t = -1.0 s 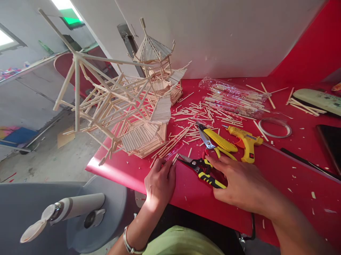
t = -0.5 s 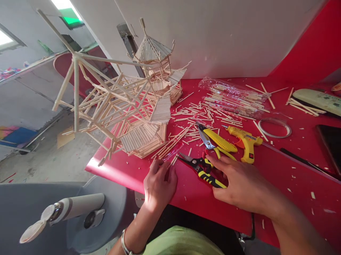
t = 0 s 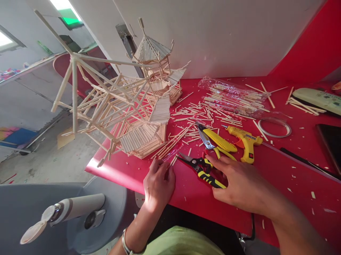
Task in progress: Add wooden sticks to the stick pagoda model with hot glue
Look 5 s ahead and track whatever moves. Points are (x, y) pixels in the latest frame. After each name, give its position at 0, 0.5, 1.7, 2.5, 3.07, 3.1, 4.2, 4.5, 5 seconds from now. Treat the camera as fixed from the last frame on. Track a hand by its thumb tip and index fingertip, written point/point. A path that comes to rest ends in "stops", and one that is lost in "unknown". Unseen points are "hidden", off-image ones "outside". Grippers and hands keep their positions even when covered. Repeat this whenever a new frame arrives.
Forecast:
black and yellow snips: (201, 169) (202, 167) (186, 203) (188, 213) (185, 212) (185, 212) (189, 222) (191, 211) (184, 204)
left hand: (170, 166)/(173, 166) (167, 165)/(170, 164) (160, 181)/(162, 181) (167, 185)/(163, 202) (168, 182)/(167, 197) (169, 182)/(167, 197) (160, 182)/(166, 187) (164, 165)/(168, 169) (159, 160)/(167, 156)
right hand: (219, 183)/(205, 155) (216, 183)/(205, 154) (202, 225)/(192, 177) (192, 241)/(185, 189) (193, 237)/(182, 183) (193, 237)/(183, 182) outside/(182, 208) (198, 233)/(186, 194) (191, 220)/(183, 196)

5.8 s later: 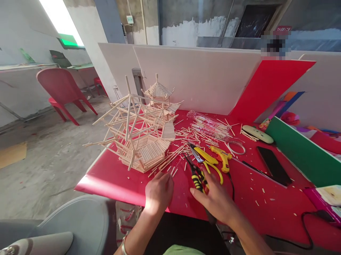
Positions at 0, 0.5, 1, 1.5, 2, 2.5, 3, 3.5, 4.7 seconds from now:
black and yellow snips: (197, 177) (181, 163) (183, 159) stops
scissors with red and yellow handles: (204, 163) (204, 163) (204, 163) (204, 163) (204, 163) (202, 162) (208, 168) (197, 191) (199, 184)
left hand: (170, 176)/(172, 183) (169, 177)/(171, 182) (174, 179)/(173, 177) (179, 177)/(179, 179) (177, 173)/(175, 175) (186, 179)/(184, 184) (178, 174)/(178, 178) (178, 174)/(182, 178) (174, 172)/(171, 177)
right hand: (193, 187)/(198, 168) (183, 165)/(188, 155) (170, 167)/(168, 170) (183, 166)/(179, 167) (197, 168)/(198, 165) (206, 175)/(203, 162) (207, 177)/(207, 162) (192, 199)/(190, 180) (196, 192)/(196, 176)

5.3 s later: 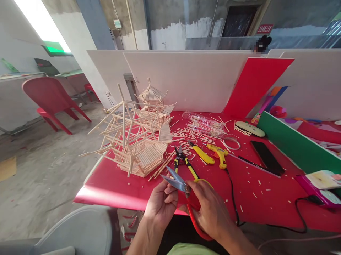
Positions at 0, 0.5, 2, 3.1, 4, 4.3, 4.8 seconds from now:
scissors with red and yellow handles: (190, 194) (192, 196) (198, 176) stops
yellow hot glue gun: (220, 153) (220, 153) (215, 147) (158, 147) (153, 149) stops
short wooden stick: (169, 184) (174, 182) (150, 173) (137, 165) stops
left hand: (170, 181)/(165, 183) (172, 181)/(169, 182) (152, 171)/(152, 175) (138, 164)/(142, 175) (139, 168)/(143, 177) (138, 169)/(142, 178) (137, 170)/(141, 181)
right hand: (187, 201)/(185, 182) (190, 199)/(187, 183) (212, 160)/(212, 157) (160, 155)/(165, 144) (160, 154)/(161, 146) (160, 154)/(161, 148) (160, 155)/(161, 149)

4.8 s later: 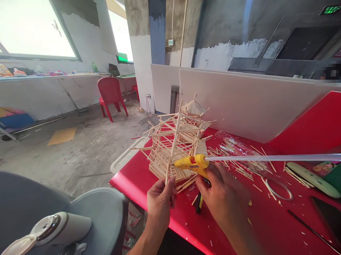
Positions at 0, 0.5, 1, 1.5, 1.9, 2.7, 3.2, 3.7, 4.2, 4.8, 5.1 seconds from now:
yellow hot glue gun: (196, 164) (200, 172) (213, 173) (211, 175) (213, 175) (228, 177) (248, 191) (232, 190) (230, 188) (245, 182) (227, 189)
short wooden stick: hidden hidden hidden hidden hidden hidden hidden (188, 194) (190, 196) (219, 210) (218, 214)
left hand: (175, 177)/(174, 189) (174, 178)/(173, 190) (176, 174)/(175, 186) (179, 173)/(175, 184) (178, 172)/(176, 182) (187, 190)/(183, 199) (194, 198)/(196, 201) (195, 200)/(189, 202) (195, 202)/(190, 205) (225, 218)/(221, 220) (222, 214)/(217, 217)
right hand: (201, 172)/(203, 165) (206, 180)/(207, 171) (213, 180)/(221, 173) (213, 183)/(221, 173) (214, 183)/(221, 173) (224, 188)/(234, 182) (245, 203)/(253, 198) (230, 202)/(236, 195) (220, 202)/(229, 197) (239, 194)/(237, 193) (220, 202)/(224, 198)

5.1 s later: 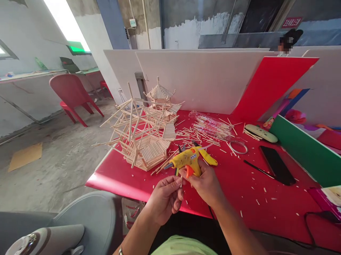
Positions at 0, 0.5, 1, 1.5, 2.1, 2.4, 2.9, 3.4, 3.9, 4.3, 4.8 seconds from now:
yellow hot glue gun: (188, 159) (189, 156) (185, 156) (188, 156) (183, 153) (170, 147) (158, 148) (156, 150) (156, 150) (158, 151) (162, 157)
short wooden stick: (181, 181) (179, 179) (177, 182) (171, 180) (151, 176) (140, 171) (139, 167) stops
left hand: (183, 180)/(182, 184) (178, 186)/(180, 189) (174, 188)/(176, 195) (174, 184)/(173, 185) (154, 176)/(154, 181) (142, 171)/(143, 175) (139, 170)/(142, 172) (139, 166)/(141, 173) (139, 168)/(141, 171) (138, 168)/(140, 172) (139, 168)/(141, 175)
right hand: (181, 171)/(186, 168) (180, 168)/(185, 161) (176, 170)/(184, 170) (180, 167)/(184, 167) (178, 169)/(182, 160) (164, 158)/(176, 151) (161, 153)/(164, 146) (162, 155)/(162, 150) (162, 155)/(162, 148) (163, 157)/(164, 149) (167, 162)/(168, 154)

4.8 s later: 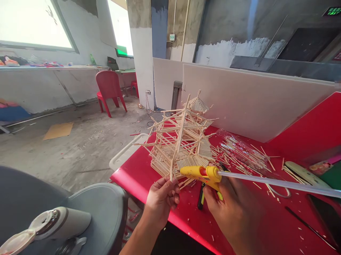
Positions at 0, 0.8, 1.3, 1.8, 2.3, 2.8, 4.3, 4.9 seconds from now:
yellow hot glue gun: (205, 175) (219, 176) (221, 176) (220, 177) (223, 179) (271, 191) (284, 208) (284, 208)
short wooden stick: (175, 175) (177, 170) (177, 168) (176, 166) (176, 166) hidden hidden hidden
left hand: (178, 179)/(175, 186) (179, 173)/(179, 182) (180, 171)/(180, 180) (179, 170)/(180, 182) (178, 170)/(181, 184) (195, 196)/(195, 199) (175, 185)/(178, 184) (184, 192)/(185, 194)
right hand: (210, 181)/(213, 173) (216, 183)/(226, 178) (218, 184)/(228, 181) (217, 186)/(227, 180) (218, 187)/(229, 183) (263, 202)/(267, 198) (212, 197)/(207, 193) (210, 199)/(204, 196)

